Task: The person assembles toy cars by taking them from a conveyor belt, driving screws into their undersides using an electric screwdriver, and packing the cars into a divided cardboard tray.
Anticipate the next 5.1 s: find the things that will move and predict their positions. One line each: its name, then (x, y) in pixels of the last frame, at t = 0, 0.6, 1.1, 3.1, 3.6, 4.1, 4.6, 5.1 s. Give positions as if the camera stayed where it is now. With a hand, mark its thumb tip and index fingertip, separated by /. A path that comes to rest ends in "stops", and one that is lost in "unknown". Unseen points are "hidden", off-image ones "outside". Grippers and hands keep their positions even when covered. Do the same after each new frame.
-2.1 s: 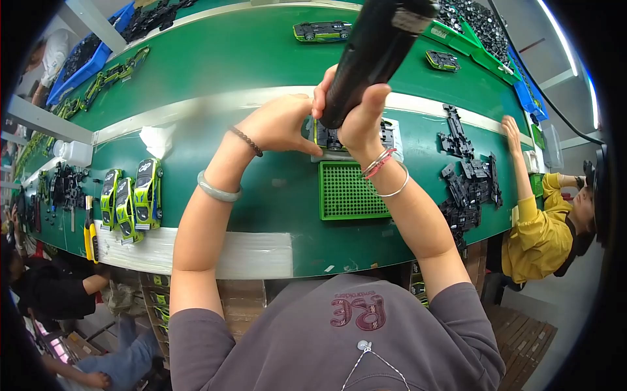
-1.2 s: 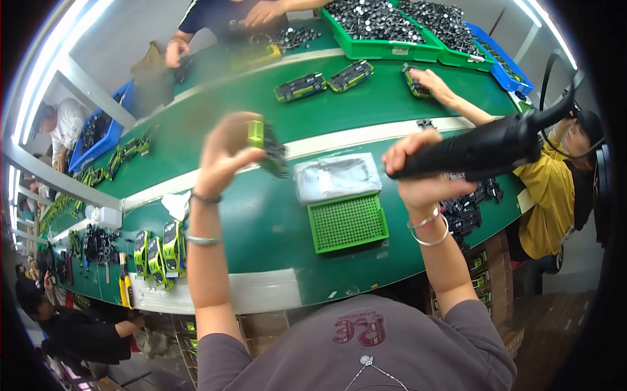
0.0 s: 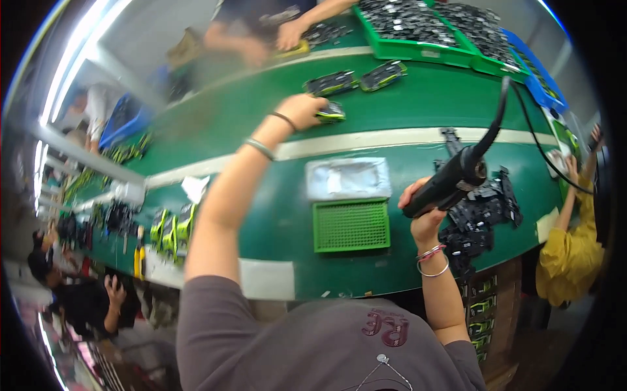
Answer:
black electric screwdriver: (446, 184) (441, 165) (449, 161) (452, 187) (460, 188) (451, 200) (442, 195) (458, 186)
lime green toy car: (324, 112) (165, 265) (272, 376) hidden hidden hidden hidden hidden
lime green toy car: (331, 84) (331, 84) (331, 84) (354, 108) (355, 176) stops
left hand: (316, 122)/(323, 109) (166, 272)/(151, 264) (268, 366)/(269, 379) (345, 121)/(347, 104) (345, 189)/(353, 169) stops
right hand: (441, 217)/(413, 188) (443, 186)/(417, 169) (462, 174)/(428, 157) (450, 225)/(417, 189) (463, 225)/(422, 191) (461, 247)/(402, 200) (448, 240)/(394, 197) (468, 237)/(404, 187)

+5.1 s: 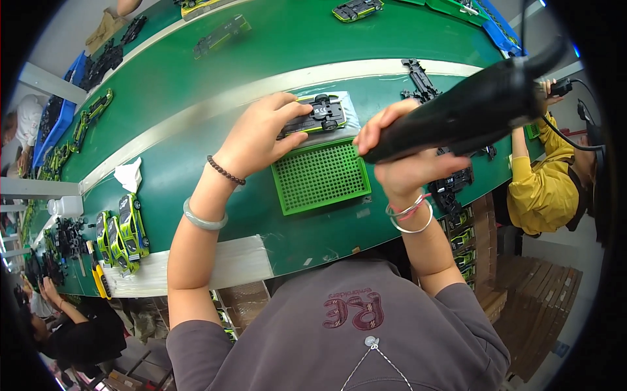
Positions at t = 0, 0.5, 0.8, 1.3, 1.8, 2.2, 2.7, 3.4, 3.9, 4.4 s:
black electric screwdriver: (456, 115) (421, 42) (407, 39) (382, 38) (455, 65) (449, 131) (441, 132) (373, 16) (269, 27) (250, 44)
lime green toy car: (310, 116) (311, 116) (312, 116) (310, 118) (310, 116) hidden hidden (298, 118) stops
right hand: (475, 175)/(383, 119) (450, 80)/(364, 57) (433, 78)/(352, 63) (403, 56)/(339, 73) (488, 121)/(377, 62) (470, 184)/(392, 134) (454, 182)/(379, 139) (443, 79)/(293, 52) (294, 63)/(242, 78) (265, 66)/(237, 95)

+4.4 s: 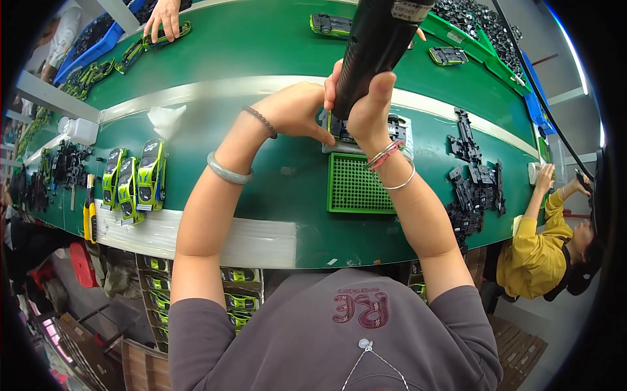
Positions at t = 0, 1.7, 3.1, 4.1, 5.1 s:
black electric screwdriver: (377, 49) (475, 176) (474, 151) (461, 150) (471, 153)
lime green toy car: (366, 128) (234, 49) (121, 284) outside (174, 353)
left hand: (327, 143)/(327, 112) (249, 54)/(252, 35) (122, 291)/(104, 286) outside (177, 357)/(165, 362)
right hand: (395, 76)/(333, 85) (483, 209)/(442, 166) (484, 171)/(447, 138) (466, 157)/(425, 125) (486, 173)/(440, 142)

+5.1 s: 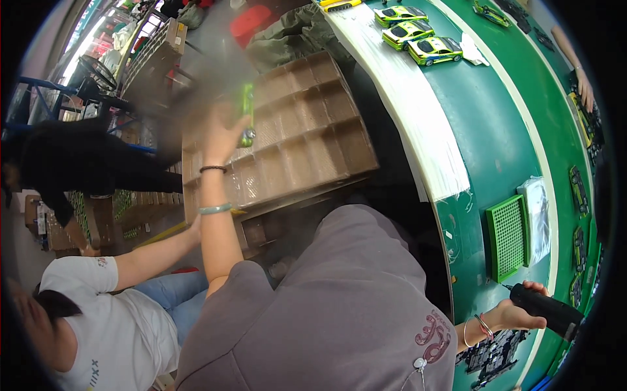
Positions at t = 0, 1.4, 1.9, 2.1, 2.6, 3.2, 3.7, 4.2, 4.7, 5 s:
black electric screwdriver: (547, 311) (535, 321) (522, 333) (521, 331) (526, 336) (529, 356) (538, 330) (540, 324) hidden hidden
lime green toy car: (579, 191) (579, 191) (579, 191) (577, 206) (556, 225) (542, 227) stops
left hand: (245, 118)/(228, 108) (231, 41)/(223, 36) (570, 197)/(579, 194) (570, 205)/(579, 201) (547, 215)/(559, 212) (530, 219)/(546, 219) stops
right hand: (542, 328)/(542, 286) (518, 343)/(528, 295) (514, 338)/(520, 297) (509, 346)/(519, 296) (515, 347)/(523, 299) (493, 380)/(540, 311) (514, 354)/(535, 288) (521, 342)/(533, 279) (551, 355)/(577, 278) unknown

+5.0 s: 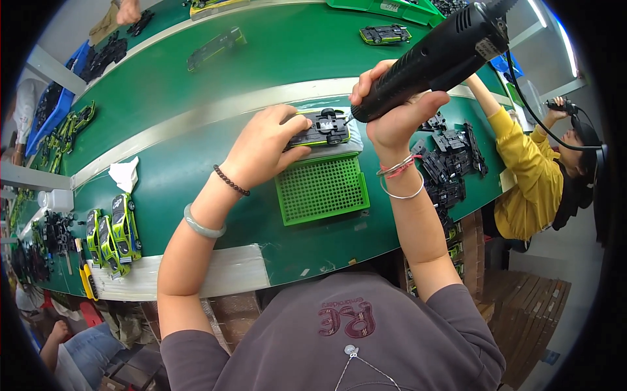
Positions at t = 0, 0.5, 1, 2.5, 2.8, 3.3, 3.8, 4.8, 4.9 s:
black electric screwdriver: (429, 65) (405, 55) (396, 59) (440, 158) (439, 165) (457, 148) (307, 39) (278, 47) (277, 47)
lime green toy car: (315, 129) (315, 131) (316, 131) (317, 129) (317, 129) (305, 129) (302, 131) (308, 131) (308, 132)
right hand: (456, 106)/(371, 73) (423, 85)/(354, 80) (425, 88)/(350, 79) (459, 209)/(385, 156) (449, 214)/(375, 161) (474, 209)/(386, 145) (346, 81)/(262, 81) (304, 61)/(254, 96) (302, 62)/(254, 97)

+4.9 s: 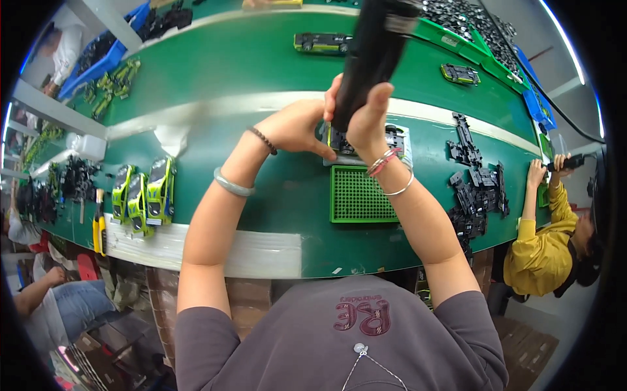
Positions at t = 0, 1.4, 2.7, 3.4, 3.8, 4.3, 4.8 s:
black electric screwdriver: (372, 61) (472, 175) (419, 141) (441, 175) (441, 175) (441, 175) (434, 154)
lime green toy car: (364, 141) (383, 83) (228, 115) (260, 150) (284, 167) (281, 175) (238, 93)
left hand: (330, 156)/(327, 124) (368, 91)/(378, 79) (203, 92)/(241, 92) (213, 130)/(263, 116) (280, 159)/(281, 136) (265, 162)/(280, 140) (237, 96)/(236, 77)
right hand: (389, 79)/(329, 97) (469, 209)/(435, 169) (422, 164)/(436, 157) (315, 179)/(327, 126) (292, 163)/(281, 135) (306, 161)/(297, 123) (434, 173)/(435, 169)

